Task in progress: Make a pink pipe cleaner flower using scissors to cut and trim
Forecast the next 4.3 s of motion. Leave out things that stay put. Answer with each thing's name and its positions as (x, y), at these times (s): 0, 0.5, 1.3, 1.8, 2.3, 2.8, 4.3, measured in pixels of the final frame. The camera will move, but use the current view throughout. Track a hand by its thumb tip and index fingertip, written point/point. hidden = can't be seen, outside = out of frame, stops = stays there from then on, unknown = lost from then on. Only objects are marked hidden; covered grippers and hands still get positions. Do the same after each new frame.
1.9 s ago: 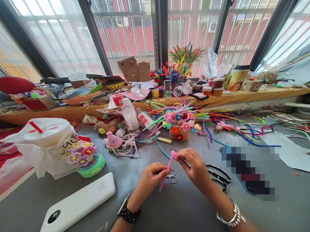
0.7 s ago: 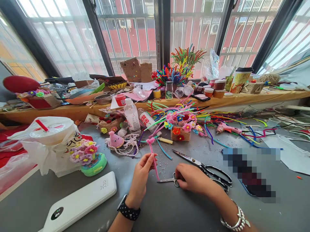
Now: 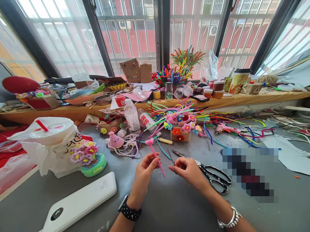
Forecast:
pink pipe cleaner flower: (155, 154) (157, 154) (160, 152) (165, 154) (160, 152) stops
small silver scissors: (172, 161) (168, 166) (167, 166) (168, 170) stops
left hand: (159, 158)/(159, 155) (162, 161)/(163, 158) (162, 161)/(160, 150) (164, 163)/(162, 151) (162, 161)/(159, 154) (162, 160)/(162, 162) (164, 163)/(164, 166)
right hand: (169, 166)/(176, 172) (163, 172)/(169, 181) (166, 172)/(163, 184) (166, 177)/(166, 188) (163, 175)/(172, 186) (164, 174)/(173, 184) (164, 177)/(168, 189)

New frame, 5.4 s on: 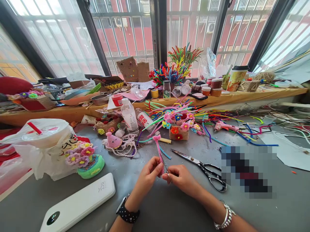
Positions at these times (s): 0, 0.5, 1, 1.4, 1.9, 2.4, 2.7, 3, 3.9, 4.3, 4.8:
pink pipe cleaner flower: (159, 152) (159, 153) (164, 156) (162, 155) (164, 156) (161, 155) (164, 157) (163, 156) (162, 155) (166, 161) (164, 158)
left hand: (164, 163)/(162, 168) (165, 163)/(162, 167) (167, 166)/(166, 170) (165, 163)/(164, 167) (167, 166)/(167, 171) (166, 164)/(164, 170) (168, 168)/(166, 173) (168, 168)/(166, 173) (167, 166)/(166, 172) (169, 171)/(169, 176) (168, 167)/(166, 174)
right hand: (161, 175)/(169, 186) (162, 174)/(170, 186) (166, 171)/(170, 183) (163, 170)/(173, 181) (167, 170)/(172, 185) (163, 172)/(172, 184) (166, 173)/(171, 185) (164, 171)/(174, 182) (164, 170)/(172, 183) (168, 170)/(174, 186) (165, 170)/(175, 183)

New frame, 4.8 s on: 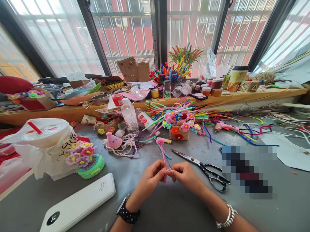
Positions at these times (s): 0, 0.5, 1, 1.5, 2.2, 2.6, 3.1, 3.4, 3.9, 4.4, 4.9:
pink pipe cleaner flower: (164, 159) (165, 159) (167, 160) (168, 161) (166, 159) (167, 161) (160, 153) (160, 153) (151, 158) (166, 171) (172, 178)
small silver scissors: (170, 167) (170, 166) (171, 166) (172, 166) (171, 166) (172, 165) (171, 163) (170, 166) (175, 157) (183, 150) (183, 150)
left hand: (168, 167)/(167, 174) (169, 169)/(167, 175) (170, 170)/(170, 175) (170, 172)/(171, 177) (170, 169)/(169, 175) (170, 171)/(171, 177) (165, 164)/(164, 168) (165, 164)/(164, 168) (159, 160)/(160, 160) (167, 167)/(169, 159) (173, 173)/(172, 180)
right hand: (166, 170)/(175, 183) (166, 168)/(174, 182) (170, 169)/(172, 183) (169, 168)/(170, 182) (167, 168)/(174, 181) (167, 166)/(174, 180) (166, 169)/(170, 180) (163, 176)/(164, 178) (170, 162)/(169, 166) (177, 154)/(180, 161) (176, 154)/(177, 159)

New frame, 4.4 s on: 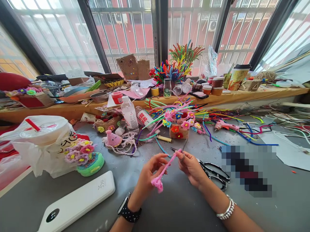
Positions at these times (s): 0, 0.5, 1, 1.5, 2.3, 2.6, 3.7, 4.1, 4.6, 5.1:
pink pipe cleaner flower: (166, 169) (172, 176) (169, 175) (161, 167) (162, 169) (163, 171) (160, 167) (160, 166) (161, 168) (162, 169)
small silver scissors: (184, 148) (183, 149) (180, 152) (167, 168) (166, 172) (167, 172) (164, 171) (165, 171) stops
left hand: (167, 165)/(169, 157) (173, 172)/(172, 178) (173, 172)/(171, 176) (162, 160)/(161, 169) (165, 163)/(160, 171) (167, 165)/(161, 172) (164, 162)/(159, 171) (163, 161)/(160, 171) stops
right hand: (177, 152)/(180, 159) (176, 153)/(177, 157) (173, 155)/(171, 161) (169, 178)/(166, 186) (164, 179)/(170, 189) (165, 178)/(170, 188) (162, 177)/(170, 190) (161, 176)/(171, 187) (162, 176)/(170, 189) (165, 173)/(168, 191)

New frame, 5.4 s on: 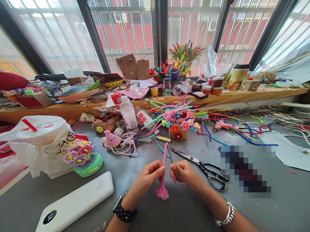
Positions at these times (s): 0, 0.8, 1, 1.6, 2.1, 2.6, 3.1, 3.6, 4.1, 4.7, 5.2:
pink pipe cleaner flower: (163, 173) (154, 167) (146, 163) (143, 161) (143, 161) (145, 161) (146, 162) (145, 163) (146, 163) (148, 163) (149, 162)
small silver scissors: (172, 160) (168, 170) (167, 167) (164, 170) stops
small woven basket with colorful flowers: (178, 126) (178, 126) (178, 126) (178, 126) (177, 124) (190, 123) (187, 119) (187, 119) (187, 119) (186, 121) (191, 119)
bunch of multicolored pipe cleaners: (168, 111) (168, 111) (168, 111) (168, 111) (168, 111) (168, 111) (168, 111) (168, 104) (166, 103) (167, 105) (167, 105)
left hand: (166, 168)/(163, 177) (156, 160)/(154, 170) (147, 156)/(146, 167) (144, 154)/(142, 164) (143, 155)/(143, 165) (146, 154)/(145, 165) (146, 154)/(145, 165) (144, 154)/(144, 165) (147, 154)/(145, 164) (149, 156)/(148, 166) (150, 155)/(148, 166)
right hand: (171, 165)/(175, 185) (160, 179)/(166, 186) (163, 174)/(167, 183) (168, 155)/(168, 155) (177, 130)/(176, 126) (191, 125)/(189, 123) (171, 139)/(170, 140) (163, 118)/(164, 116) (164, 113)/(164, 112) (186, 123)/(184, 123) (181, 120)/(180, 119)

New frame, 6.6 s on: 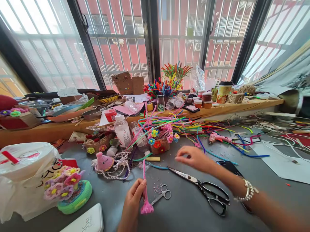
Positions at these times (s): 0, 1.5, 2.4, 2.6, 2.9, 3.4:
pink hot glue gun: (218, 138) (211, 138) (189, 138) (181, 139) (191, 136) (197, 139)
right hand: (177, 158)/(177, 159) (218, 141)/(218, 141) (196, 145)/(193, 139) (190, 146)/(186, 140) (196, 147)/(193, 140) (203, 144)/(198, 145)

